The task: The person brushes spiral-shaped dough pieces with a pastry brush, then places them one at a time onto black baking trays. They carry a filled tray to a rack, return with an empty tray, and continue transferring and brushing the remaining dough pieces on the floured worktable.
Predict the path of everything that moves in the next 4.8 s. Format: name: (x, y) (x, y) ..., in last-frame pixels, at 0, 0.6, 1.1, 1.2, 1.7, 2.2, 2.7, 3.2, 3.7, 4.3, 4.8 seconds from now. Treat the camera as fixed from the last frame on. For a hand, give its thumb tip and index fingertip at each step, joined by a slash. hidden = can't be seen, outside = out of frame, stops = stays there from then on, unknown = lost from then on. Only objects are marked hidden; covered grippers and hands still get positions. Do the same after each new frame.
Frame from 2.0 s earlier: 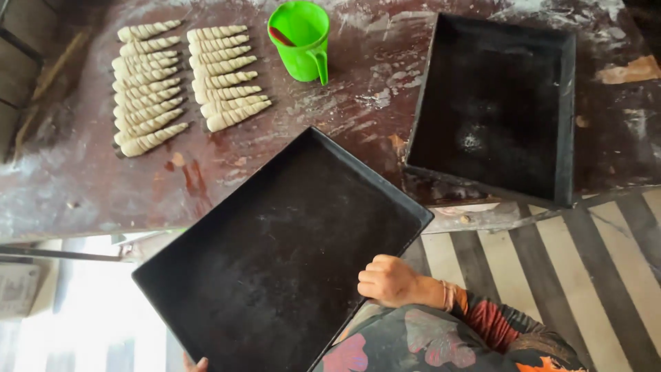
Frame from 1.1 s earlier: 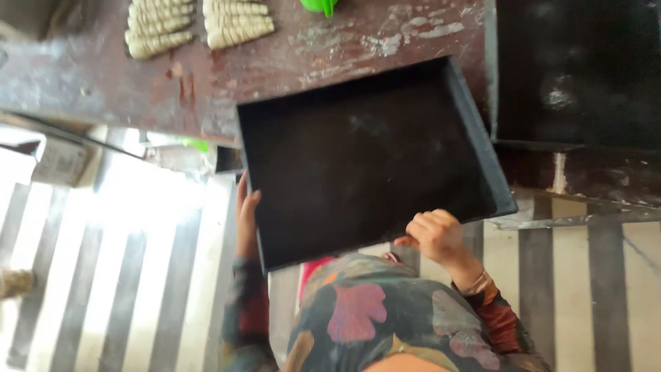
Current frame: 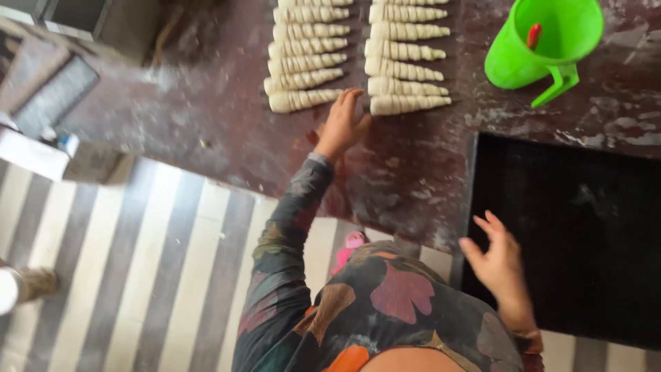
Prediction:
spiral dough cone: (406, 51) (406, 51) (406, 51) (406, 51) (406, 51) (406, 51) (406, 51) (433, 57) (442, 62) (434, 61) (444, 58)
spiral dough cone: (403, 70) (403, 70) (403, 70) (403, 70) (403, 70) (403, 70) (403, 70) (435, 75) (443, 80) (433, 78) (443, 77)
spiral dough cone: (405, 88) (405, 88) (405, 88) (405, 88) (405, 88) (405, 88) (405, 88) (408, 100) (414, 107) stops
spiral dough cone: (407, 104) (407, 104) (407, 104) (407, 104) (407, 104) (407, 104) (407, 104) (409, 116) (417, 123) (407, 124) (413, 121)
left hand: (366, 114)/(360, 90) (372, 96)/(372, 69) (355, 85)/(342, 66) (361, 85)/(348, 66) (367, 62)/(360, 55) (364, 33)/(368, 47) (363, 49)/(369, 67) (371, 44)/(384, 69) (378, 46)/(401, 78) (383, 64)/(398, 85) (388, 61)/(404, 75)
right hand: (466, 239)/(489, 217) (440, 227)/(474, 201) (432, 228)/(466, 202) (437, 228)/(471, 201) (436, 232)/(471, 208) (429, 233)/(464, 209) (442, 238)/(479, 211) (439, 239)/(474, 211) (442, 241)/(478, 212) (437, 242)/(474, 213) (434, 240)/(470, 214)

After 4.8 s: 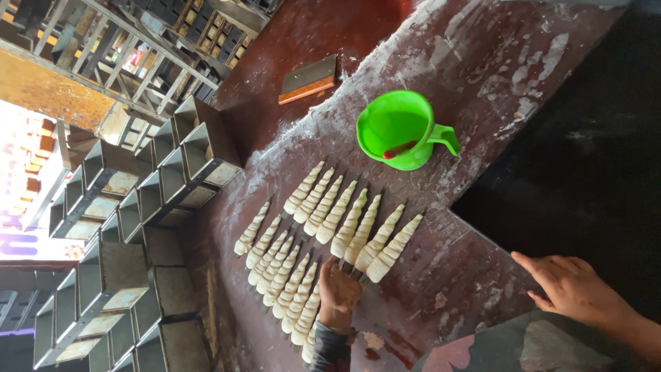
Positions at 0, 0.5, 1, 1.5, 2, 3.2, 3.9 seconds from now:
spiral dough cone: (349, 224) (324, 234) (354, 255) (365, 250) (465, 178) (560, 128) (545, 123)
spiral dough cone: (362, 230) (345, 236) (388, 256) (400, 241) (509, 169) (598, 139) (595, 128)
spiral dough cone: (378, 240) (363, 244) (418, 259) (446, 234) (527, 177) (623, 161) (629, 149)
spiral dough cone: (393, 250) (386, 259) (462, 284) (509, 270) (620, 205) outside outside
left hand: (332, 258)/(350, 245) (320, 287)/(331, 264) (364, 345)/(369, 327) (396, 333)/(398, 314) (474, 260)/(487, 230) (541, 195)/(535, 186) (520, 183)/(520, 182)
right hand: (531, 300)/(514, 250) (528, 295)/(511, 246) (534, 289)/(518, 245) (497, 295)/(488, 249) outside/(643, 270) outside (566, 67)/(574, 65)

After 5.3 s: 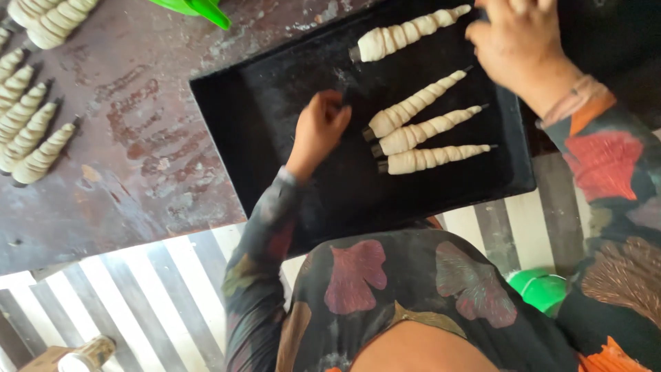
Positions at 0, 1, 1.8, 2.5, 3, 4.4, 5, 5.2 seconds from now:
spiral dough cone: (415, 104) (421, 83) (424, 92) stops
spiral dough cone: (427, 130) (427, 130) (427, 130) (427, 130) (427, 130) (418, 145) (418, 138) (415, 140)
spiral dough cone: (434, 158) (434, 158) (434, 158) (435, 154) (442, 169) (443, 195) stops
left hand: (350, 108)/(339, 96) (368, 122)/(361, 99) (358, 150)/(344, 120) (371, 179)/(373, 163) (380, 187)/(377, 184) (368, 162)/(362, 155) (362, 156)/(354, 150) (357, 150)/(353, 147)
right hand: (486, 44)/(484, 39) (489, 52)/(492, 54) (505, 90)/(508, 90) (502, 143)/(507, 144) (506, 151)/(511, 155) (478, 114)/(481, 115) (475, 111)/(478, 111) (471, 113)/(474, 111)

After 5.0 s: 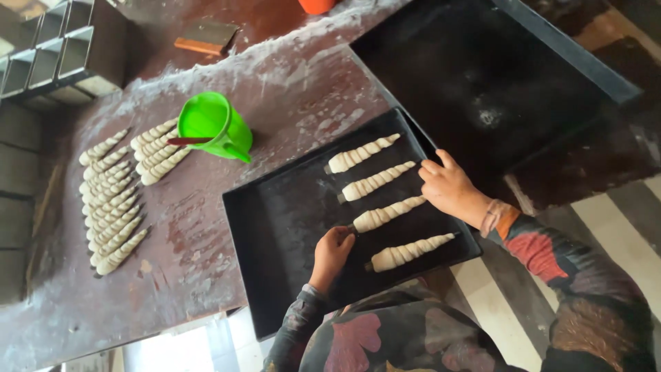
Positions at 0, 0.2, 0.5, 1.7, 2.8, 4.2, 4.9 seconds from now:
spiral dough cone: (387, 214) (385, 216) (387, 219) (358, 238) hidden hidden hidden
left hand: (350, 236)/(345, 233) (347, 233)/(345, 232) (345, 234)/(342, 232) (205, 300)/(199, 283) (131, 180)/(121, 173) (136, 167)/(141, 167) (139, 173)/(142, 169)
right hand: (429, 192)/(433, 192) (426, 193)/(430, 192) (427, 198)/(429, 195) (233, 275)/(220, 258) (274, 300)/(269, 275) (255, 284)/(260, 266) (255, 286)/(261, 266)

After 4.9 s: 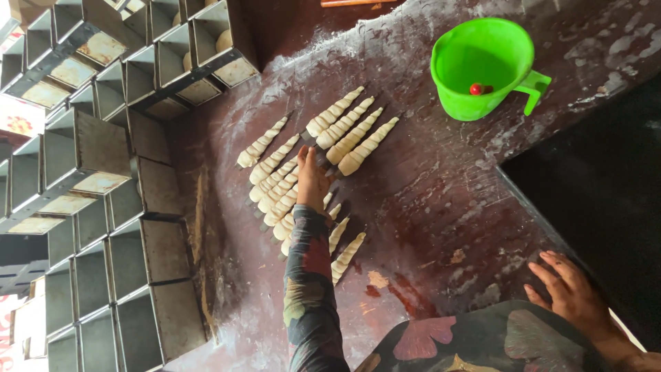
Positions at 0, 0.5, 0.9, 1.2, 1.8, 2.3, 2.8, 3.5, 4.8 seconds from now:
bunch of four spiral dough cones: (350, 130) (356, 128) (355, 124) (355, 126) (353, 125) (364, 128) (370, 133) (450, 221) outside
left hand: (312, 149)/(308, 143) (310, 142)/(311, 135) (311, 137)/(329, 135) (310, 137)/(328, 135) (313, 135)/(328, 133) (315, 136)/(330, 126) (310, 151)/(322, 145) (357, 237)/(370, 217) (552, 226)/(574, 207)
right hand: (525, 290)/(533, 264) (526, 292)/(539, 267) (527, 288)/(535, 262) (528, 288)/(534, 263) (523, 282)/(529, 257) (520, 281)/(523, 253) (524, 277)/(529, 253) (542, 279)/(550, 255) outside

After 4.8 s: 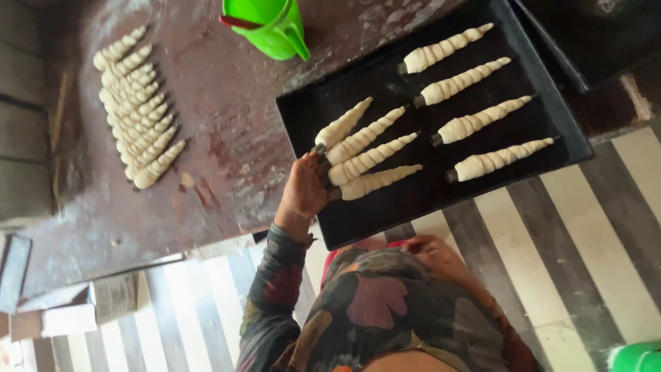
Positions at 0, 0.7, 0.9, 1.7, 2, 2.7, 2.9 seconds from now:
bunch of four spiral dough cones: (367, 152) (375, 165) (372, 167) (372, 155) stops
left hand: (302, 155)/(325, 144) (330, 178)/(355, 172) (314, 178)/(342, 173) (311, 173)/(341, 173) (308, 178)/(324, 174) (315, 164)/(310, 161) (320, 162)/(318, 161)
right hand: (415, 261)/(410, 244) (361, 220)/(358, 208) (335, 211)/(334, 201) (331, 207)/(326, 187) (327, 203)/(324, 186) (391, 93)/(393, 83) (394, 85)/(394, 82)

